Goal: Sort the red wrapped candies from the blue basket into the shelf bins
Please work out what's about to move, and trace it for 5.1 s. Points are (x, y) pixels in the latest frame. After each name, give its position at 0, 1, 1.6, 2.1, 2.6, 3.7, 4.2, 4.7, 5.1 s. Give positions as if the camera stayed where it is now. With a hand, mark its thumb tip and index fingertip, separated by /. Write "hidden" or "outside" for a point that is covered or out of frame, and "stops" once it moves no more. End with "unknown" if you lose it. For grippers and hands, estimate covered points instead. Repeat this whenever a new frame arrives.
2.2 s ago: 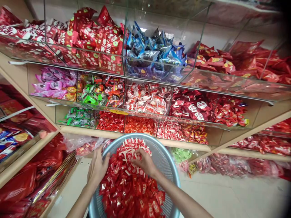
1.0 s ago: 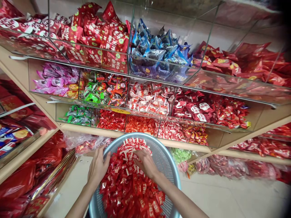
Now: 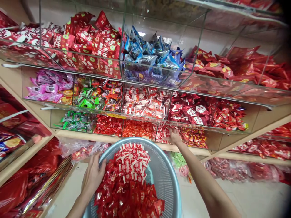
handful of red-and-white wrapped candies: hidden hidden hidden (176, 135) (167, 153) (134, 170) (138, 171) (145, 169) (141, 173)
left hand: (105, 160)/(103, 152) (105, 160)/(104, 152) (106, 160)/(105, 153) (106, 160)/(104, 153) (105, 160)/(104, 153) (137, 171)/(131, 156) (136, 182)/(134, 182) (125, 167)/(124, 166) (124, 161)/(125, 158)
right hand: (165, 137)/(169, 128) (166, 135)/(166, 127) (170, 131)/(171, 128) (171, 128)/(173, 127) (165, 146)/(164, 144) (134, 160)/(131, 163) (141, 159)/(138, 163) (147, 162)/(146, 161) (143, 164)/(142, 163)

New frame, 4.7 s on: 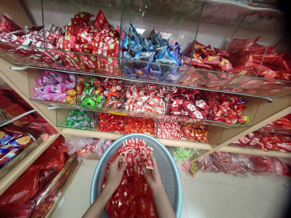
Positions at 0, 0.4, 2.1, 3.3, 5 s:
handful of red-and-white wrapped candies: (147, 162) (143, 166) (142, 190) (143, 182) (145, 183)
left hand: (128, 160)/(127, 160) (127, 155)/(128, 153) (129, 156)/(132, 154) (136, 176)/(139, 160) (127, 151)/(123, 150)
right hand: (149, 155)/(148, 155) (145, 157)/(144, 157) (137, 176)/(137, 176) (140, 170)/(139, 171) (142, 171)/(141, 170)

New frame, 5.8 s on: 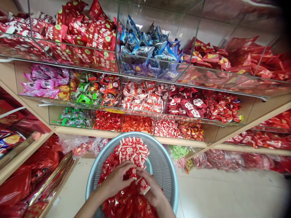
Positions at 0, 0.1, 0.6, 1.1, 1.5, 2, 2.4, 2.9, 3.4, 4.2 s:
handful of red-and-white wrapped candies: (141, 182) (142, 182) (147, 183) (147, 181) (147, 181) (146, 180) (144, 180) (144, 177) (142, 172) (141, 166)
left hand: (132, 178)/(139, 167) (132, 178)/(140, 167) (132, 157)/(134, 152) (136, 156)/(136, 152) (136, 156)/(136, 152) (148, 175)/(148, 170) (144, 178)/(148, 174) (130, 144)/(129, 145) (138, 150)/(136, 150) (139, 150)/(139, 145)
right hand: (138, 172)/(136, 169) (138, 172)/(136, 168) (143, 171)/(139, 167) (144, 168)/(141, 166) (144, 168)/(141, 166) (145, 167)/(144, 166) (143, 166)/(141, 166) (145, 166)/(143, 165) (142, 162)/(141, 161) (139, 158)/(140, 157)

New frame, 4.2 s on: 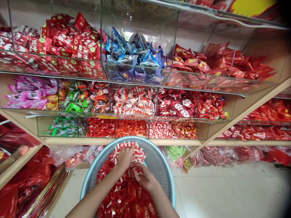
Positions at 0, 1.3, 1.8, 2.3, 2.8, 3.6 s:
left hand: (134, 155)/(134, 150) (119, 158)/(122, 157) (136, 173)/(137, 167) (130, 179)/(133, 171) (120, 156)/(117, 155) (123, 155)/(118, 152)
right hand: (135, 163)/(135, 162) (135, 161)/(137, 161) (137, 164)/(136, 164) (133, 169)/(133, 167) (136, 164)/(135, 153) (128, 149)/(121, 142)

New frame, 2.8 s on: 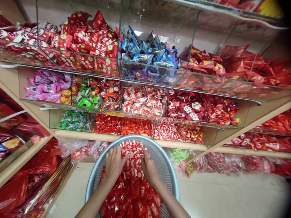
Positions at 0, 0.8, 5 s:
blue plastic basket: (132, 184) (132, 184) (207, 197)
right hand: (140, 162)/(140, 152) (133, 147)/(126, 140) (251, 190)/(236, 184)

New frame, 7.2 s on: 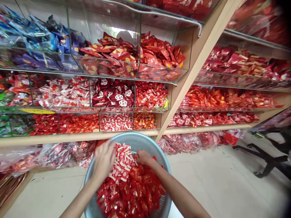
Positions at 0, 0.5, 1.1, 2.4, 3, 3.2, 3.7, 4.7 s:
left hand: (114, 154)/(116, 145) (133, 158)/(138, 157) (135, 158)/(138, 160) (145, 177)/(146, 175) (155, 158)/(153, 162) (154, 162)/(155, 162) (155, 171)/(158, 164) (153, 164)/(155, 156)
right hand: (139, 159)/(137, 153) (143, 155)/(140, 157) (143, 161)/(141, 158) (150, 166)/(147, 164) (155, 175)/(149, 175) (155, 185)/(149, 186) (161, 160)/(157, 157) (143, 125)/(145, 120)

